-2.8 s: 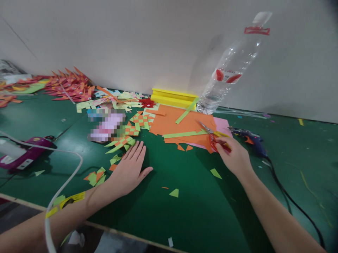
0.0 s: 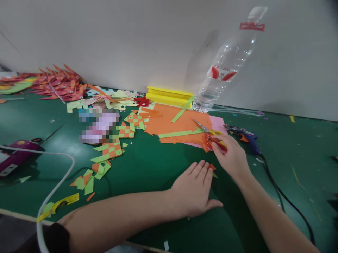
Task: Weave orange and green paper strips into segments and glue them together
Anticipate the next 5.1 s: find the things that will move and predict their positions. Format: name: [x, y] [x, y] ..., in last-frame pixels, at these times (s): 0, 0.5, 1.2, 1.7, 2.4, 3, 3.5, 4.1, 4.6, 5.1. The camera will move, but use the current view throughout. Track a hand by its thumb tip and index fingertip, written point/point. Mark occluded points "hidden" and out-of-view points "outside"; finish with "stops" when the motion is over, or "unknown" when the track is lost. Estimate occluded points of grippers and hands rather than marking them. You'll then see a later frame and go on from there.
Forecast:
woven orange-green paper fish: [135, 119] [135, 119] [135, 119] [135, 119] [135, 119] [135, 119] [135, 119] [135, 119] [138, 126] [143, 133]
small orange and green paper scraps: [213, 169] [228, 184] [228, 184] [244, 197] stops
pile of green and orange paper offcuts: [87, 180] [87, 180] [87, 180] [87, 180] [87, 180] [86, 180] [72, 186] stops
left hand: [225, 204]/[210, 169] [203, 176]/[199, 156] [215, 195]/[202, 166] [235, 206]/[227, 176] [153, 162]/[151, 147] [138, 189]/[143, 170] [146, 183]/[145, 163] [142, 139]/[135, 132] [146, 140]/[142, 139] [148, 143]/[145, 138]
right hand: [214, 143]/[211, 138] [221, 142]/[217, 136] [214, 146]/[210, 140] [216, 146]/[213, 139] [212, 146]/[210, 140] stops

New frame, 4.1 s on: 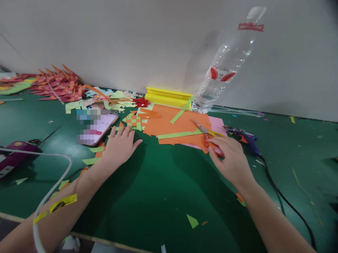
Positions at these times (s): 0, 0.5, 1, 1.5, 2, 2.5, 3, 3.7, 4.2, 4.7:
woven orange-green paper fish: [121, 129] [122, 131] [121, 136] [144, 151] [153, 163] [151, 161] [151, 162] [151, 161] [154, 165] [154, 164]
woven orange-green paper fish: [134, 120] [136, 127] [141, 134] [167, 167] [184, 181] [183, 181] [183, 177] [185, 180] [186, 176] [175, 169]
left hand: [141, 140]/[133, 133] [144, 141]/[140, 140] [146, 144]/[143, 139] [165, 179]/[167, 167] [157, 164]/[163, 155] [156, 172]/[153, 154] [145, 166]/[157, 164] [154, 168]/[155, 155] [149, 166]/[161, 162] [156, 172]/[161, 159]
right hand: [211, 148]/[207, 142] [211, 148]/[208, 142] [211, 148]/[208, 142] [209, 149]/[206, 143] [189, 178]/[185, 165] [178, 192]/[182, 166] [185, 187]/[177, 168] [184, 186]/[176, 165] [186, 169]/[178, 163] [176, 162]/[167, 160]

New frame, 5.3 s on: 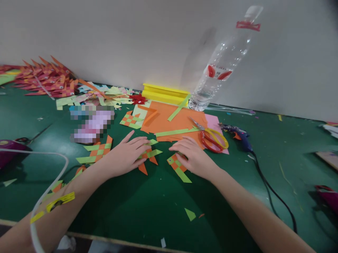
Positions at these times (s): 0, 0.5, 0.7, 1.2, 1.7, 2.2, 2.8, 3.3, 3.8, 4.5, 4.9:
blue hot glue gun: [242, 136] [242, 136] [242, 136] [242, 136] [242, 136] [242, 133] [230, 126] [195, 138] [186, 138] [178, 140] [177, 140]
left hand: [147, 158]/[151, 150] [154, 166]/[161, 158] [153, 163]/[160, 155] [143, 144]/[145, 139] [142, 146]/[141, 146] [134, 139]/[134, 140] [134, 141]/[135, 143] [143, 154]/[146, 144] stops
right hand: [178, 153]/[170, 153] [178, 126]/[173, 125] [178, 127]/[174, 127] [181, 131]/[178, 130] [237, 132]/[246, 127] [245, 139]/[243, 142] [222, 135]/[234, 132] [191, 152]/[200, 140] [188, 152]/[193, 138] [185, 153]/[186, 140] [185, 152]/[187, 140]

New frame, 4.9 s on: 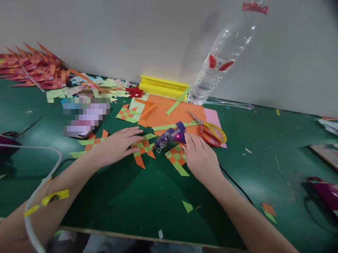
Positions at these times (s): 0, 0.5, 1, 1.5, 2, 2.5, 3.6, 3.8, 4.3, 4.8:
blue hot glue gun: [176, 133] [176, 133] [177, 132] [242, 114] [243, 128] stops
woven orange-green paper fish: [177, 156] [177, 156] [177, 156] [177, 156] [177, 156] [177, 157] [176, 147] stops
right hand: [184, 145]/[186, 133] [185, 145]/[185, 132] [184, 145]/[187, 132] [226, 128]/[246, 120] [236, 128]/[251, 124] [178, 180]/[176, 150] [177, 159]/[176, 155] [177, 163]/[178, 147] [183, 156]/[180, 151] [179, 158]/[175, 154]

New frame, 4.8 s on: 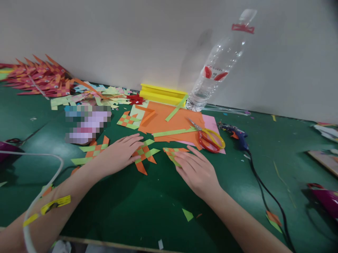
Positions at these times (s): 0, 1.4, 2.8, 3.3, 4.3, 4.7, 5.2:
woven orange-green paper fish: [175, 155] [160, 157] stops
left hand: [142, 157]/[142, 146] [143, 157]/[143, 147] [144, 157]/[147, 156] stops
right hand: [178, 164]/[174, 160] [164, 172]/[159, 169] [156, 170]/[154, 160] [156, 172]/[153, 160] [159, 172]/[156, 164] [228, 131]/[230, 124] [239, 138]/[241, 140]

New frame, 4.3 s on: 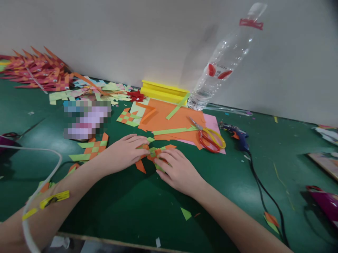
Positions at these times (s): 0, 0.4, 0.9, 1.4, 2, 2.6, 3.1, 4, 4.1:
blue hot glue gun: [241, 135] [241, 135] [242, 135] [221, 136] [187, 138] [185, 140] [185, 139] [202, 129] [216, 123]
woven orange-green paper fish: [142, 151] [141, 152] [141, 152] [133, 150] stops
woven orange-green paper fish: [159, 156] [160, 156] [160, 156] [152, 154] stops
left hand: [142, 153]/[146, 154] [141, 153]/[148, 154] [140, 153]/[147, 154] [136, 150]/[139, 152] [139, 153]/[144, 156] [140, 153]/[144, 157] [140, 153]/[144, 157] [139, 152]/[145, 155] [138, 148]/[143, 150]
right hand: [159, 171]/[156, 162] [230, 131]/[233, 124] [240, 138]/[242, 141] unknown

